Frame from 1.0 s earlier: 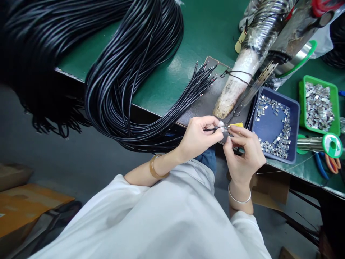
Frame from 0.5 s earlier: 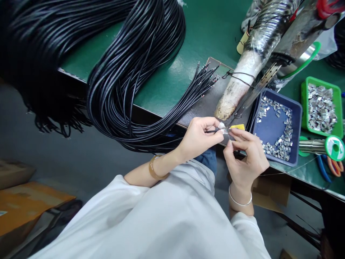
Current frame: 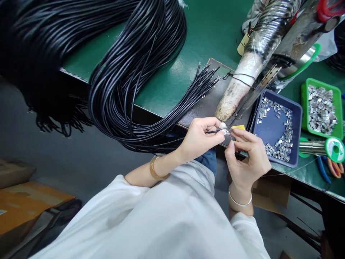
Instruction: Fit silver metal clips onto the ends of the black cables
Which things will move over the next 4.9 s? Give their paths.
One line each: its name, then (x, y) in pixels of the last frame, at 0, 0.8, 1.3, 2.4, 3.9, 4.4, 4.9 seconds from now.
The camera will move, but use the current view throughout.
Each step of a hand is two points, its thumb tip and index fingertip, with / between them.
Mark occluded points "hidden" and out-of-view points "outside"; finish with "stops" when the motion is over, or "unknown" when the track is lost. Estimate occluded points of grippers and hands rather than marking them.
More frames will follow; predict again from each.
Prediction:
black cable: (212, 132) (211, 137) (213, 132) (211, 141) (208, 134) hidden hidden
black cable: hidden hidden hidden hidden hidden (207, 130) (225, 160)
silver metal clip: (227, 132) (229, 142) (228, 133) (225, 140) (225, 132) hidden hidden
thin solder wire: (270, 176) (274, 176) (267, 175) (266, 178) (266, 176) (253, 170) (254, 170)
left hand: (225, 133)/(223, 134) (226, 142)/(223, 142) (226, 134)/(225, 135) (222, 144)/(222, 145) (224, 134)/(223, 137) (214, 135)/(215, 130) (229, 170)/(235, 168)
right hand: (230, 143)/(232, 147) (232, 145)/(234, 148) (229, 139)/(230, 139) (227, 143)/(228, 143) (231, 143)/(232, 144) (270, 143)/(276, 142) (261, 125)/(264, 128)

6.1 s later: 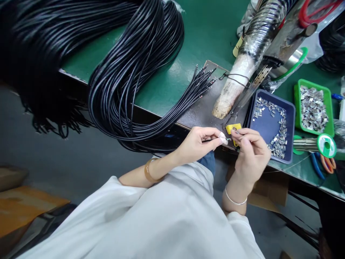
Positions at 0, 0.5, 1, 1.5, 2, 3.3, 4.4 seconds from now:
black cable: (209, 140) (210, 140) (210, 141) (205, 140) (207, 137) (207, 135) (210, 128)
silver metal clip: (235, 131) (226, 140) (225, 141) (225, 139) (223, 136) (220, 137) (224, 128)
thin solder wire: (270, 171) (266, 171) (268, 171) (266, 172) (262, 172) (269, 171) (258, 171)
left hand: (228, 142)/(224, 144) (228, 148)/(218, 154) (229, 147)/(221, 153) (224, 144)/(222, 144) (219, 140)/(219, 140) (225, 139)/(217, 140) (224, 129)/(223, 129)
right hand: (238, 137)/(236, 140) (227, 143)/(226, 142) (227, 145)/(225, 143) (230, 140)/(230, 139) (225, 140)/(225, 138) (232, 144)/(235, 144) (225, 136)/(226, 137)

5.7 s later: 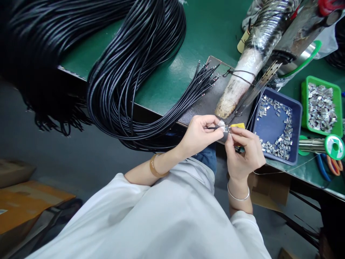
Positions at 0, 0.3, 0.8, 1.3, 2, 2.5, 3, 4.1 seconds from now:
black cable: (212, 128) (213, 127) (211, 129) (211, 130) (208, 137) (207, 136) (207, 138) (212, 129)
silver metal clip: (227, 129) (228, 128) (227, 130) (227, 131) (227, 139) (224, 139) (225, 136) (229, 129)
left hand: (225, 131)/(224, 131) (226, 129)/(224, 131) (224, 131)/(223, 132) (225, 132)/(222, 133) (223, 140)/(222, 146) (226, 141)/(220, 143) (222, 140)/(222, 141) (226, 130)/(225, 131)

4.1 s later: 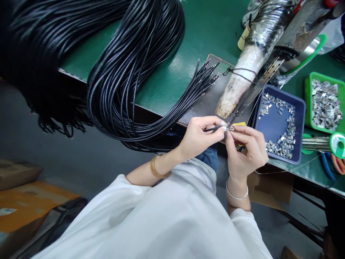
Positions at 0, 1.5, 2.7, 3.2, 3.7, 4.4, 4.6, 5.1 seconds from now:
black cable: (212, 129) (209, 134) (213, 140) hidden hidden hidden hidden hidden
black cable: hidden hidden hidden (191, 109) (172, 94) (212, 133) (213, 135) (213, 138)
silver metal clip: (230, 129) (229, 133) (230, 144) hidden hidden hidden hidden hidden
silver metal clip: hidden hidden hidden hidden hidden (236, 135) (229, 134) (229, 137)
thin solder wire: (265, 173) (270, 174) (261, 170) (256, 168) (256, 168) (276, 176) (268, 176) (269, 175)
left hand: (227, 130)/(226, 131) (224, 133)/(225, 135) (224, 144)/(223, 147) (199, 112)/(202, 105) (175, 102)/(179, 99) (227, 137)/(220, 137) (232, 144)/(220, 140) (226, 141)/(227, 142)
right hand: (229, 133)/(230, 134) (232, 139)/(235, 141) (247, 142)/(248, 144) (268, 143)/(272, 145) (266, 135)/(269, 137) (236, 140)/(239, 141) (230, 138)/(230, 138) (230, 140)/(229, 139)

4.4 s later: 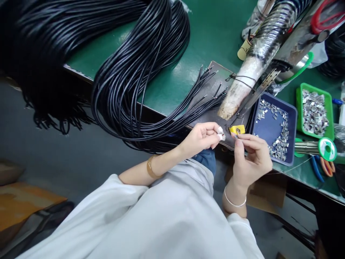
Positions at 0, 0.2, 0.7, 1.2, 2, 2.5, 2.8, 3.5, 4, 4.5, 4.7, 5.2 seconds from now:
black cable: (213, 134) (214, 135) (214, 139) (213, 135) (213, 129) (214, 126) (213, 126) (214, 128) stops
silver metal clip: (236, 136) (229, 135) (229, 138) (228, 137) (228, 132) stops
thin solder wire: (272, 173) (265, 173) (266, 173) (264, 173) (264, 173) (262, 172) (262, 171) (264, 172) stops
left hand: (227, 137)/(221, 138) (232, 144)/(221, 140) (227, 141)/(227, 143) (231, 141)/(224, 142) (229, 135)/(224, 136) (228, 129)/(227, 130) (228, 130)/(228, 131) (227, 132)/(226, 131) stops
right hand: (236, 140)/(238, 142) (230, 139)/(230, 139) (230, 141)/(229, 140) (235, 141)/(234, 138) (231, 142)/(230, 143) (230, 137)/(230, 135) (229, 138)/(229, 136) (231, 139)/(233, 140) (230, 138)/(233, 140) (230, 138)/(232, 140) (230, 139)/(232, 143) (231, 137)/(232, 139)

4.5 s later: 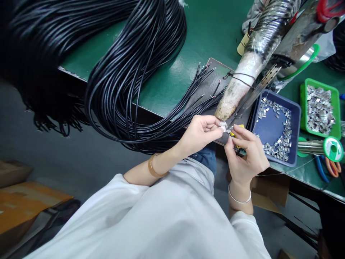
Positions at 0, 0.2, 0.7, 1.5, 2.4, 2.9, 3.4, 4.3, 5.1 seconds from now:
black cable: (212, 127) (213, 129) (213, 129) (214, 129) (212, 130) (211, 132) (211, 133) (211, 139) (208, 133)
left hand: (226, 132)/(226, 132) (225, 134)/(225, 133) (227, 134)/(223, 132) (228, 134)/(224, 133) (227, 136)/(224, 136) (225, 138)/(223, 137) (225, 134)/(226, 134) (222, 140)/(222, 141) (227, 133)/(225, 134)

